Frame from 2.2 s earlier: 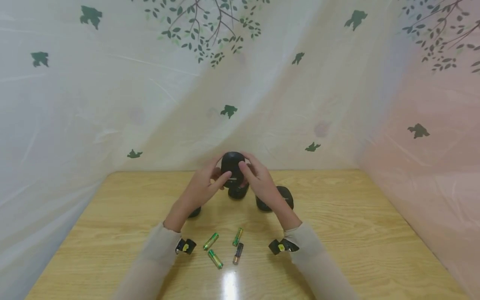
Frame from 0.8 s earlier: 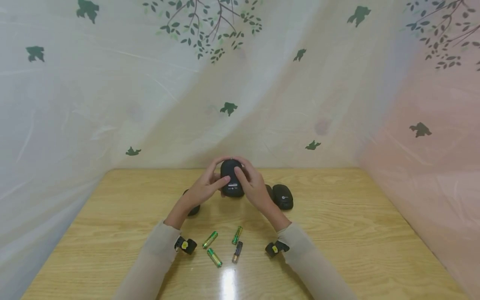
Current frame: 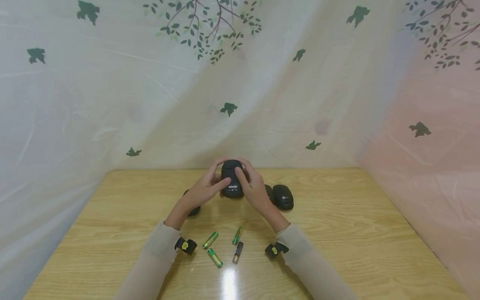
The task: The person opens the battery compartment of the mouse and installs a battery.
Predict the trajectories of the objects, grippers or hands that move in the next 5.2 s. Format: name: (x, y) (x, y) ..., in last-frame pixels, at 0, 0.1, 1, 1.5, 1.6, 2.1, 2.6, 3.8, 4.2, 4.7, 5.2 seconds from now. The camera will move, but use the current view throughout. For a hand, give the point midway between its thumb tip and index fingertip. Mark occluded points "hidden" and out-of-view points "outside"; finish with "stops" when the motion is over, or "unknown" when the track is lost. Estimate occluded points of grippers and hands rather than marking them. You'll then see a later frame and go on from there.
black wireless mouse: (233, 179) (233, 179) (229, 185) (224, 176) (223, 174) (221, 172) stops
black mouse battery cover: (232, 165) (232, 165) (239, 163) (245, 165) (245, 169) (244, 199) (250, 217) (252, 221) stops
left hand: (231, 169) (231, 169) (232, 174) (224, 166) (222, 165) (219, 162) stops
right hand: (236, 165) (235, 165) (242, 164) (246, 168) (245, 172) (245, 200) (252, 218) (254, 221) (246, 219) (228, 249) (235, 257)

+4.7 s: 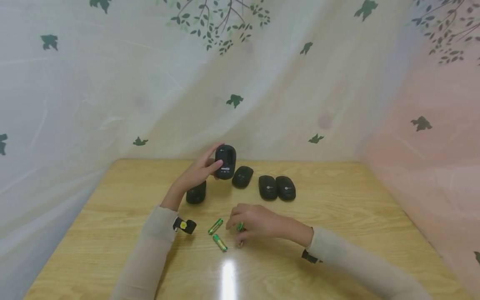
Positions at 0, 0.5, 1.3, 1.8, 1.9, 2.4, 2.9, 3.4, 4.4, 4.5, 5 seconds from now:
black wireless mouse: (226, 162) (225, 162) (227, 163) (229, 166) (229, 166) (229, 165) (231, 167) (232, 167) stops
black and copper AA battery: (241, 241) (242, 239) (242, 212) (239, 185) (238, 177) (241, 158) (240, 159) (239, 159) (241, 167) stops
left hand: (224, 152) (224, 152) (225, 153) (228, 156) (228, 156) (229, 156) (231, 157) (232, 158) (234, 159) stops
right hand: (233, 236) (240, 243) (239, 217) (239, 185) (238, 177) (240, 154) (239, 157) stops

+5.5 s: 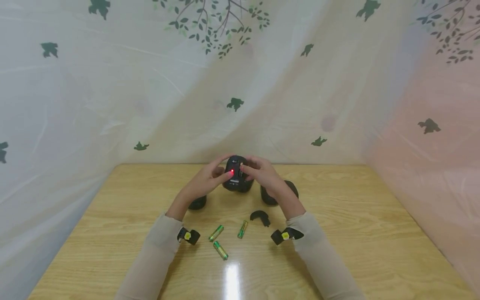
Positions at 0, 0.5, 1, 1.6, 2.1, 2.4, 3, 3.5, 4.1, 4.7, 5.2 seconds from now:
black mouse battery cover: (260, 216) (260, 216) (260, 216) (258, 215) (255, 215) (254, 215) (254, 200) (257, 161) (244, 152) (241, 154) (239, 154)
right hand: (240, 163) (239, 170) (250, 197) (260, 214) (258, 217) (256, 216) (253, 207) (254, 165) (242, 155) (239, 155) (238, 152)

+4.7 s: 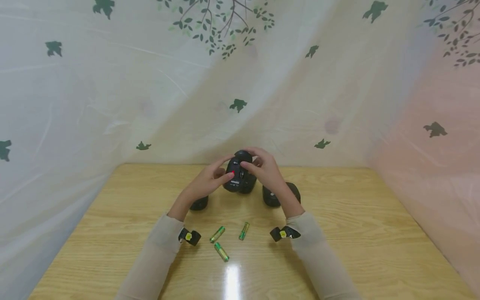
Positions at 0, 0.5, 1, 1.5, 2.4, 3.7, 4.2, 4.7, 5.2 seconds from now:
black wireless mouse: (235, 175) (238, 173) (237, 172) (236, 169) (236, 170) (234, 170) (230, 170) (225, 178) (223, 188)
black mouse battery cover: (244, 156) (241, 155) (238, 157) (237, 156) (236, 157) (234, 162) hidden hidden hidden
left hand: (235, 165) (236, 164) (235, 162) (234, 160) (234, 160) (233, 169) (231, 171) (227, 179) (223, 188)
right hand: (241, 157) (241, 153) (238, 156) (239, 158) (238, 160) (237, 169) (235, 171) (228, 179) (227, 189)

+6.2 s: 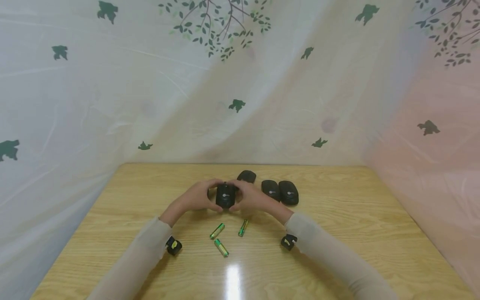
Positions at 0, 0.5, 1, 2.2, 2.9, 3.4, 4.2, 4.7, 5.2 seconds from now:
black wireless mouse: (247, 178) (247, 178) (247, 178) (247, 178) (247, 178) (245, 181) (245, 184) (246, 176) (244, 163)
left hand: (224, 196) (223, 196) (221, 197) (231, 179) (242, 178) (242, 181) (244, 183) (243, 175) (243, 163)
right hand: (229, 196) (226, 196) (225, 197) (235, 178) (249, 177) (249, 181) (245, 184) (246, 174) (247, 163)

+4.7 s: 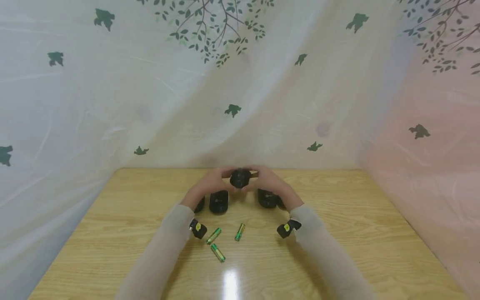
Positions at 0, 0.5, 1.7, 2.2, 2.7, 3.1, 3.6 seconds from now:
black wireless mouse: (240, 178) (237, 165) (238, 170) stops
left hand: (239, 179) (239, 167) stops
right hand: (242, 178) (243, 167) (245, 156) (243, 160) stops

